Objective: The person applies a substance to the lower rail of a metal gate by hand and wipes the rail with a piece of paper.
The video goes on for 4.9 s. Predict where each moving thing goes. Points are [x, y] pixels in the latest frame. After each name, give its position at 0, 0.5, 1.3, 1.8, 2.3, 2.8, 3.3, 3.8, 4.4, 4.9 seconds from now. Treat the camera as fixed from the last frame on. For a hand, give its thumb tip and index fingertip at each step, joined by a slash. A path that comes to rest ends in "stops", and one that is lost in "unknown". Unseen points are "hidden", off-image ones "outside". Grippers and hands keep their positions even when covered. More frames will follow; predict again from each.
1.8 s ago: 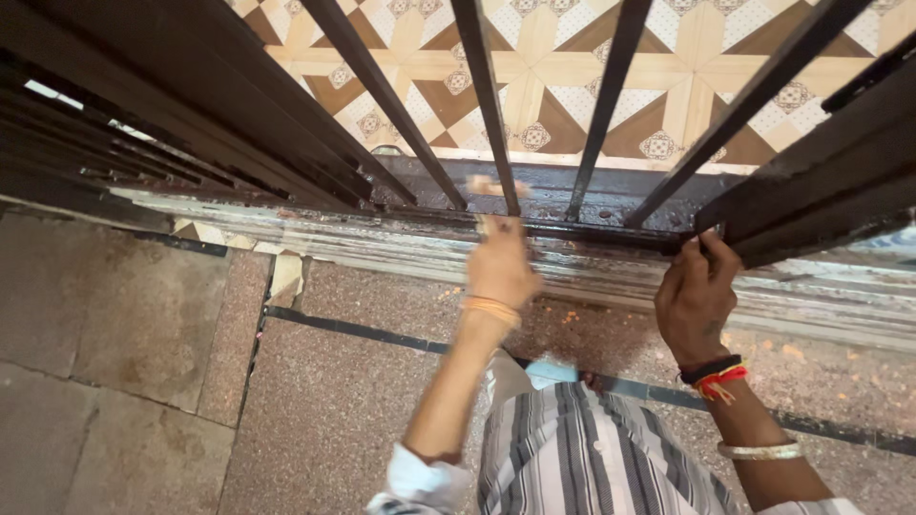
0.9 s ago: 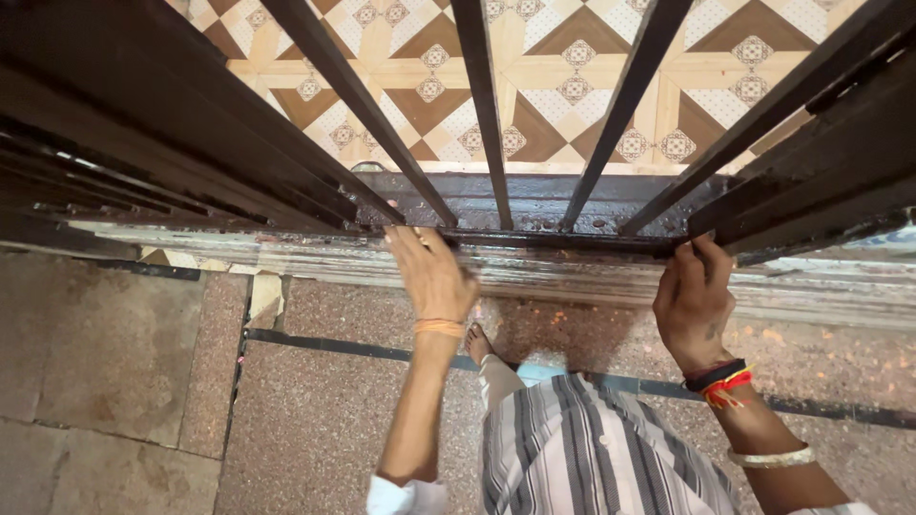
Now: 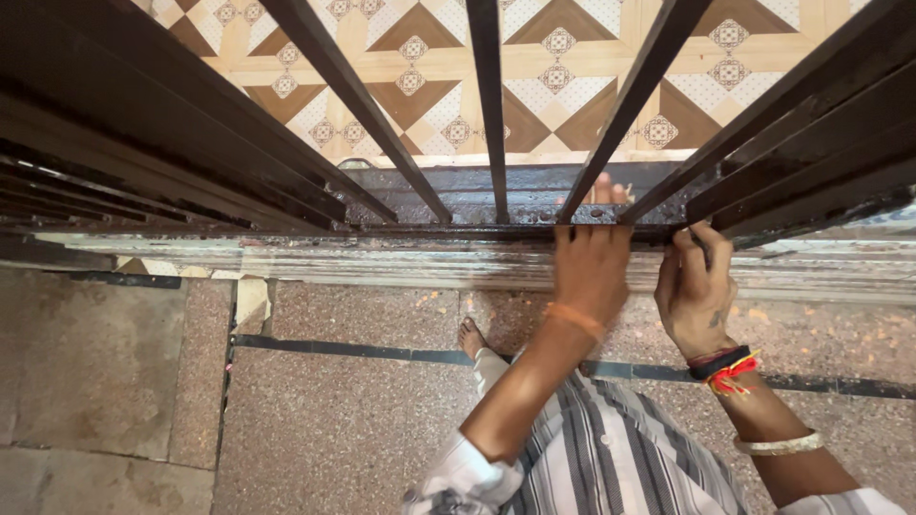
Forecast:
left hand: [613, 252]/[621, 194] [601, 253]/[634, 212] [549, 247]/[539, 216] [587, 256]/[591, 207] [491, 251]/[468, 213] [619, 262]/[643, 197] [476, 249]/[443, 224] [623, 262]/[649, 204] [456, 250]/[391, 174] [563, 263]/[576, 184]
right hand: [672, 248]/[677, 231] [673, 247]/[678, 232] [674, 247]/[678, 232] [676, 249]/[680, 230] [676, 248]/[679, 231] [677, 248]/[682, 230] [679, 250]/[682, 231] [677, 269]/[672, 245] [600, 249]/[599, 195] [599, 239]/[599, 181]

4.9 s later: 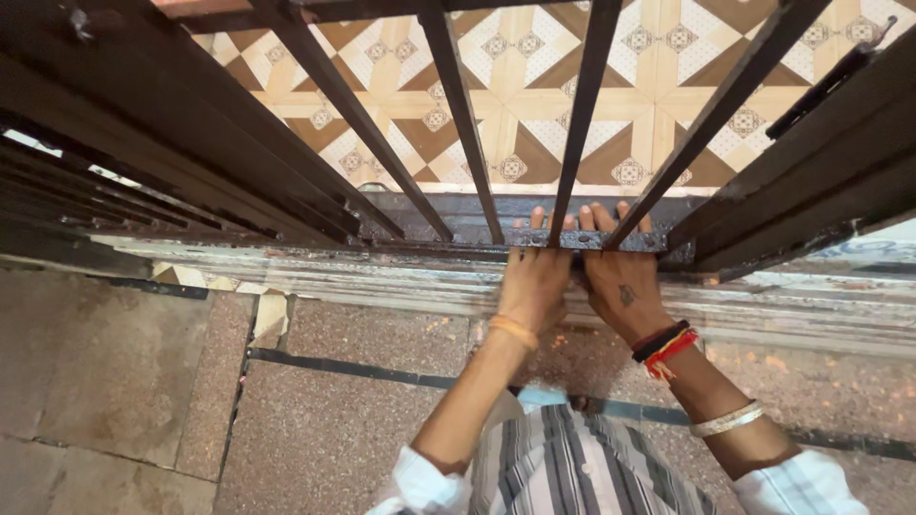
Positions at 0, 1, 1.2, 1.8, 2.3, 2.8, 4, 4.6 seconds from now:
left hand: [554, 287]/[566, 213] [445, 272]/[398, 204] [480, 273]/[448, 234] [485, 274]/[474, 210] [535, 271]/[512, 196] [453, 289]/[429, 243] [533, 267]/[495, 197] [447, 274]/[420, 258]

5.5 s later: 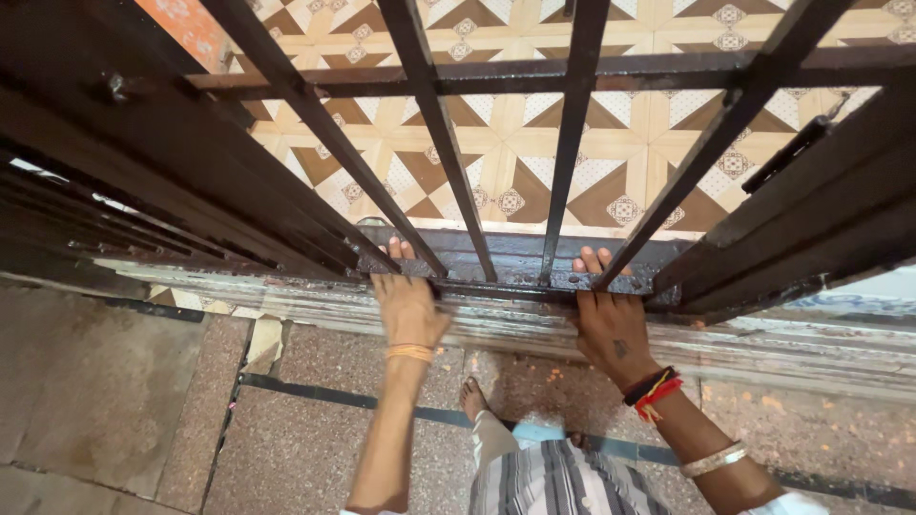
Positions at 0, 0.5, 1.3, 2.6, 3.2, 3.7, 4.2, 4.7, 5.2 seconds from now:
left hand: [453, 306]/[401, 237] [546, 316]/[559, 261] [588, 312]/[598, 258] [459, 296]/[456, 244] [567, 287]/[567, 239] [425, 291]/[407, 245] [590, 308]/[596, 258] [632, 318]/[642, 248] [512, 295]/[515, 262]
right hand: [579, 313]/[580, 261] [607, 330]/[600, 291] [610, 336]/[602, 304] [599, 344]/[591, 314] [577, 326]/[586, 281] [589, 343]/[586, 291] [584, 352]/[600, 299] [629, 356]/[635, 330] [586, 347]/[579, 311]

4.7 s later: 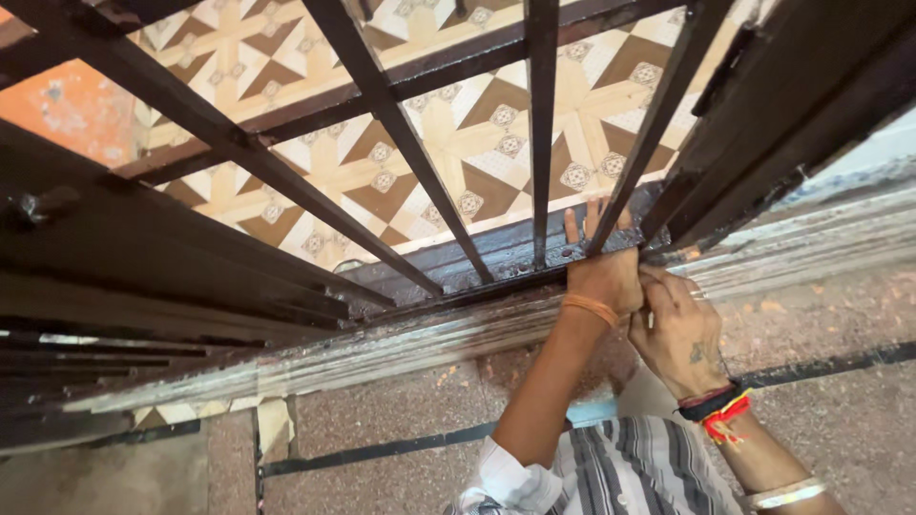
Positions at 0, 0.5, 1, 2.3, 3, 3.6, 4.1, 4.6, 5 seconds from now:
small piece of beige paper: hidden hidden hidden hidden hidden hidden hidden [510, 297] [438, 314]
left hand: [632, 270]/[617, 201] [511, 289]/[504, 256] [434, 296]/[401, 275] [404, 313]/[405, 291] [627, 293]/[622, 241] [423, 324]/[381, 285] [633, 288]/[624, 238] [502, 297]/[490, 250] [445, 319]/[391, 275]
right hand: [644, 307]/[641, 279] [602, 313]/[584, 281] [604, 299]/[592, 259] [620, 297]/[615, 254] [639, 309]/[630, 278] [622, 302]/[615, 262] [648, 302]/[628, 257] [628, 308]/[607, 269] [601, 298]/[588, 258]

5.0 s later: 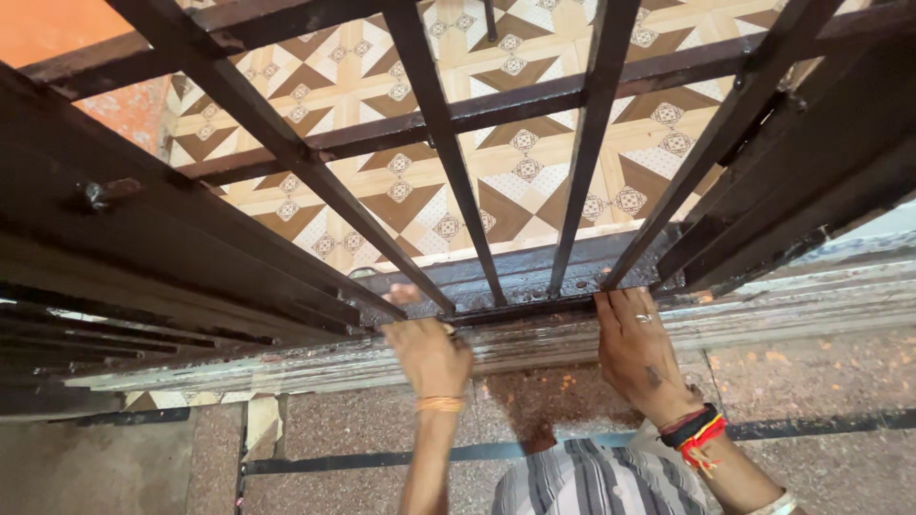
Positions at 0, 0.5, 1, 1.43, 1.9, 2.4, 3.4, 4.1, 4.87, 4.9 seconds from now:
small piece of beige paper: [447, 330] [458, 329] [468, 328] [457, 329] [444, 330] [431, 331] hidden hidden [555, 320] [548, 323]
left hand: [452, 336]/[405, 288] [644, 306]/[648, 264] [462, 343]/[451, 311] [478, 340]/[465, 298] [637, 320]/[638, 277] [425, 342]/[393, 288] [552, 333]/[560, 282] [570, 319]/[565, 265] [556, 320]/[559, 304] [551, 322]/[552, 307]
right hand: [610, 332]/[601, 291] [658, 345]/[649, 308] [635, 337]/[625, 304] [618, 329]/[609, 299] [655, 343]/[646, 310] [631, 330]/[620, 297] [644, 347]/[628, 317] [632, 335]/[624, 280] [636, 333]/[622, 287] [635, 331]/[621, 287]

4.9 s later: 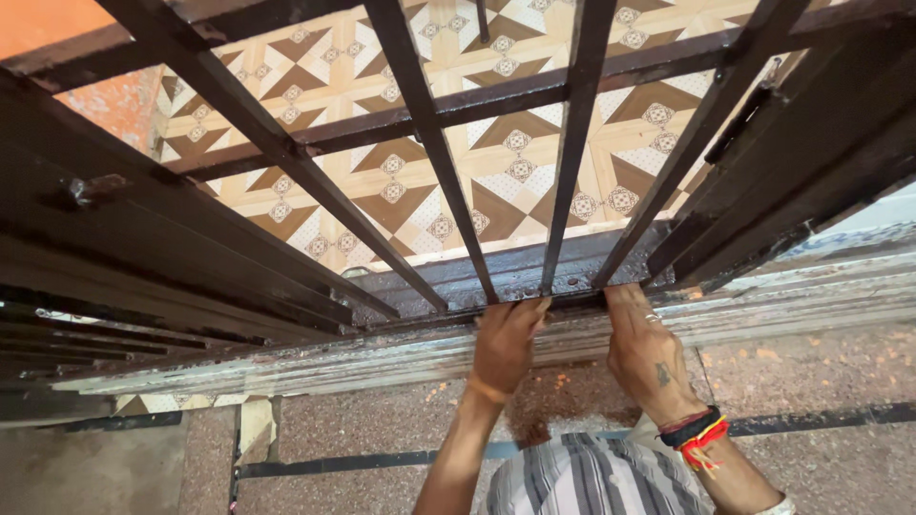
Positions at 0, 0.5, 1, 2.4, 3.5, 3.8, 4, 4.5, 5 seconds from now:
small piece of beige paper: [540, 320] [452, 322] [441, 323] hidden [577, 265] [599, 306] [533, 314] [474, 286] [627, 301]
left hand: [542, 319]/[543, 304] [445, 326]/[443, 321] [447, 330]/[446, 319] [628, 292]/[603, 239] [606, 304]/[595, 261] [582, 331]/[583, 279] [534, 363]/[529, 310] [514, 329]/[493, 310] [600, 328]/[606, 282]
right hand: [625, 327]/[611, 284] [624, 329]/[609, 281] [621, 331]/[608, 288] [648, 343]/[628, 326] [633, 339]/[620, 282] [634, 332]/[620, 286] [634, 331]/[621, 288] [625, 344]/[606, 309] [663, 349]/[645, 323]

